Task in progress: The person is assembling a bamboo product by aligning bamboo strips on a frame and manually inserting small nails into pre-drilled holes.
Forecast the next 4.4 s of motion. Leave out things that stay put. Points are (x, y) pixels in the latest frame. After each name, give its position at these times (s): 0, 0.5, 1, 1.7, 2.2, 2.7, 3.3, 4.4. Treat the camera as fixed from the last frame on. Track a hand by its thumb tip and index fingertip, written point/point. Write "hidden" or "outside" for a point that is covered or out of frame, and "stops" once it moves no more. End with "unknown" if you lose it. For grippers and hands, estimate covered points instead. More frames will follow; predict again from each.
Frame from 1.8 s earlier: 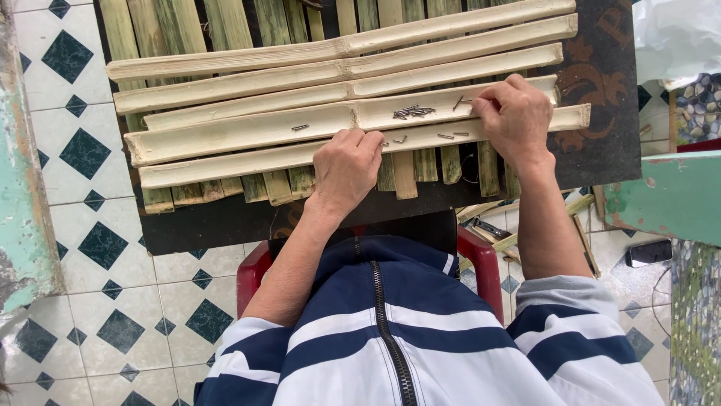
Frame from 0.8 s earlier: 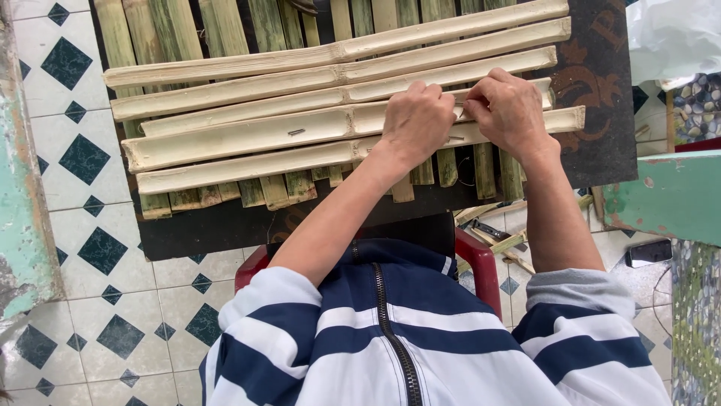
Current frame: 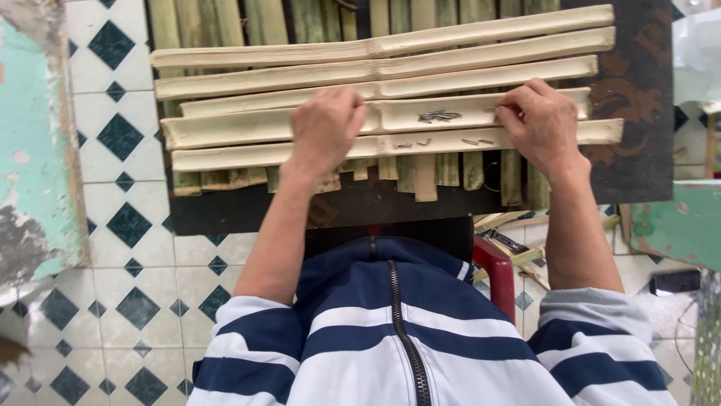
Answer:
left hand: (362, 112)/(358, 113) (333, 122)/(333, 133) (335, 117)/(340, 116) (473, 112)/(474, 123) (481, 101)/(485, 110) (495, 98)/(492, 104) (488, 94)/(482, 107) (338, 109)/(342, 117)
right hand: (498, 105)/(502, 105) (502, 102)/(507, 110) (505, 104)/(509, 110) (505, 107)/(510, 106) (509, 104)/(512, 104) (506, 111)/(506, 108) (512, 105)/(510, 105) (454, 111)/(462, 109)

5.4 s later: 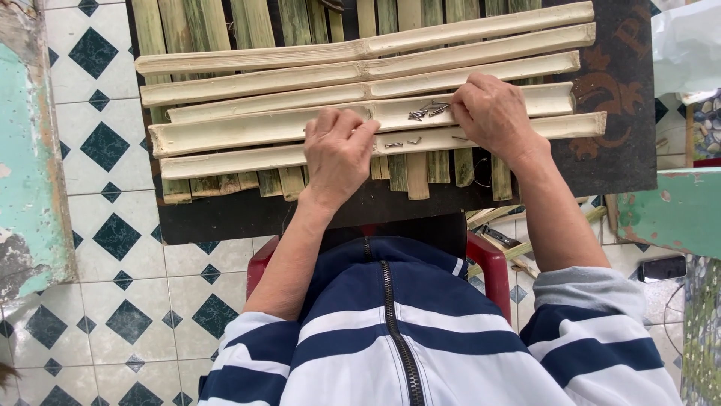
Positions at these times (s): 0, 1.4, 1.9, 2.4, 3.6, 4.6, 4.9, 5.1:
left hand: (373, 128)/(373, 126) (405, 106)/(400, 110) (408, 105)/(399, 112) (405, 106)/(400, 112) (432, 141)/(429, 135) (408, 138)/(405, 138) (401, 145)/(393, 143) (413, 149)/(404, 139)
right hand: (454, 100)/(462, 104) (450, 90)/(459, 98) (451, 93)/(456, 98) (456, 93)/(459, 101) (439, 139)/(440, 139) (458, 141)/(455, 143) (473, 125)/(476, 127) (439, 132)/(442, 133)

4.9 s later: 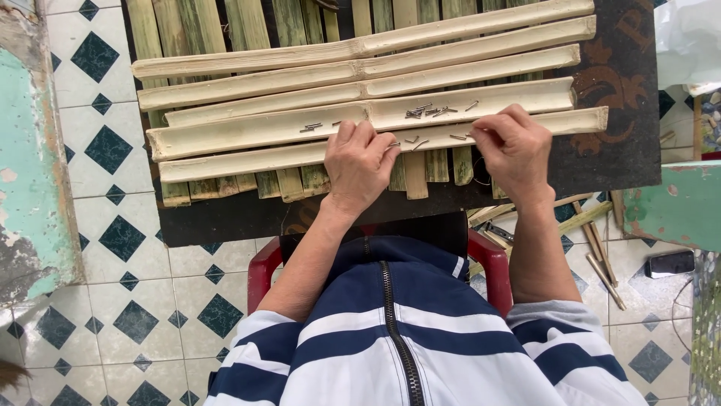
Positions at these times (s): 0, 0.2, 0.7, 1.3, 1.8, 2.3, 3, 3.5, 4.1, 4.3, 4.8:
left hand: (399, 146)/(391, 144) (411, 150)/(401, 140) (408, 154)/(402, 143) (387, 144)/(382, 146) (383, 142)/(378, 148) (382, 148)/(378, 150) (431, 117)/(427, 114) (431, 97)/(433, 108) (437, 122)/(441, 140) (431, 110)/(434, 121) (402, 108)/(401, 110)
right hand: (471, 125)/(474, 127) (437, 132)/(440, 133) (425, 135)/(431, 134) (472, 102)/(476, 109) (483, 97)/(492, 104) (488, 104)/(490, 111) (458, 101)/(462, 106) (461, 98)/(460, 100) (482, 100)/(484, 104) (483, 101)/(482, 103) (450, 98)/(450, 101)

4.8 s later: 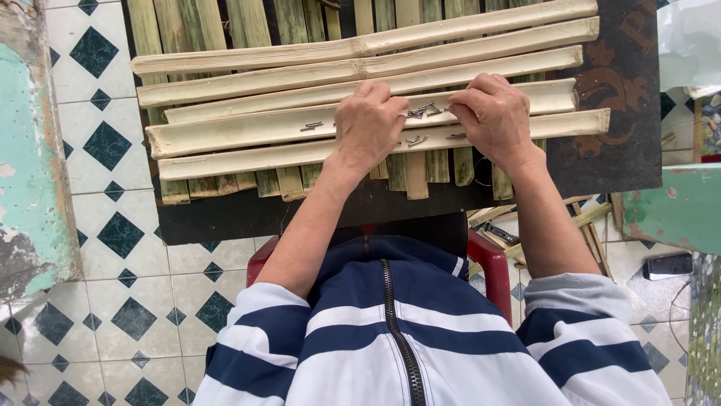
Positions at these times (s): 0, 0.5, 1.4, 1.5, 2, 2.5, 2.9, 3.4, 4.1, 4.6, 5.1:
left hand: (402, 108)/(401, 110) (402, 104)/(397, 111) (317, 113)/(318, 117) (317, 113)/(318, 114) (321, 112)/(321, 114) (399, 114)/(402, 107) (415, 111)/(411, 111) (426, 109)/(417, 111) (331, 124)/(334, 121) (400, 106)/(399, 109) (398, 108)/(396, 112)
right hand: (451, 99)/(451, 101) (436, 101)/(439, 102) (443, 100)/(443, 103) (441, 99)/(443, 103) (443, 100)/(441, 105) (442, 99)/(445, 104) (442, 104)/(447, 108) (439, 107)/(444, 111) (454, 102)/(456, 106) (431, 108)/(430, 110) (417, 110)/(420, 106)

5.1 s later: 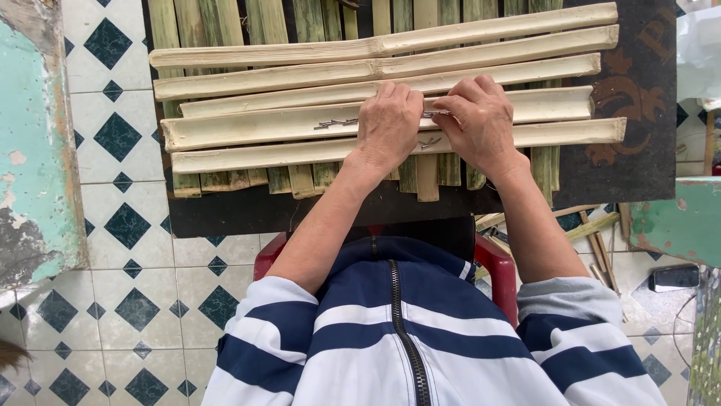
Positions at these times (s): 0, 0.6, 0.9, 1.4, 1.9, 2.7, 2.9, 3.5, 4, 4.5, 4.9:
left hand: (413, 109)/(411, 113) (395, 122)/(392, 131) (431, 143)/(423, 143) (432, 133)/(427, 141) (408, 111)/(412, 119) (400, 103)/(402, 118) (363, 109)/(357, 118) (329, 110)/(329, 113) (463, 133)/(461, 118) (453, 135)/(451, 138) (452, 138)/(447, 142)
right hand: (433, 113)/(437, 109) (448, 115)/(450, 118) (430, 141)/(436, 142) (448, 138)/(453, 142) (470, 109)/(476, 109) (474, 105)/(480, 111) (470, 109)/(477, 114) (478, 104)/(487, 109) (466, 133)/(467, 131) (460, 134)/(460, 134) (455, 139)/(456, 139)

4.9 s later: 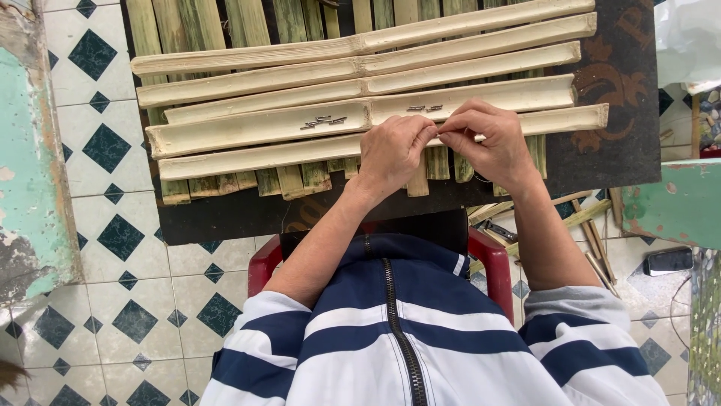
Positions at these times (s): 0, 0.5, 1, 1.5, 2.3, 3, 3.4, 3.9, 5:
small dark metal nail: hidden hidden hidden hidden (416, 113) (429, 109) (437, 107) (437, 107) hidden
left hand: (435, 130)/(432, 134) (398, 123)/(397, 119) (403, 104)/(403, 107) (391, 105)/(403, 110) (285, 121)/(297, 125) (410, 125)/(400, 127) (388, 136)/(388, 128) (398, 174)/(398, 155) (420, 115)/(421, 107)
right hand: (438, 131)/(439, 131) (458, 117)/(458, 122) (443, 104)/(445, 105) (425, 105)/(427, 100) (424, 110)/(431, 112) (414, 127)/(422, 130) (454, 100)/(456, 104) (412, 170)/(415, 163) (443, 118)/(451, 124)

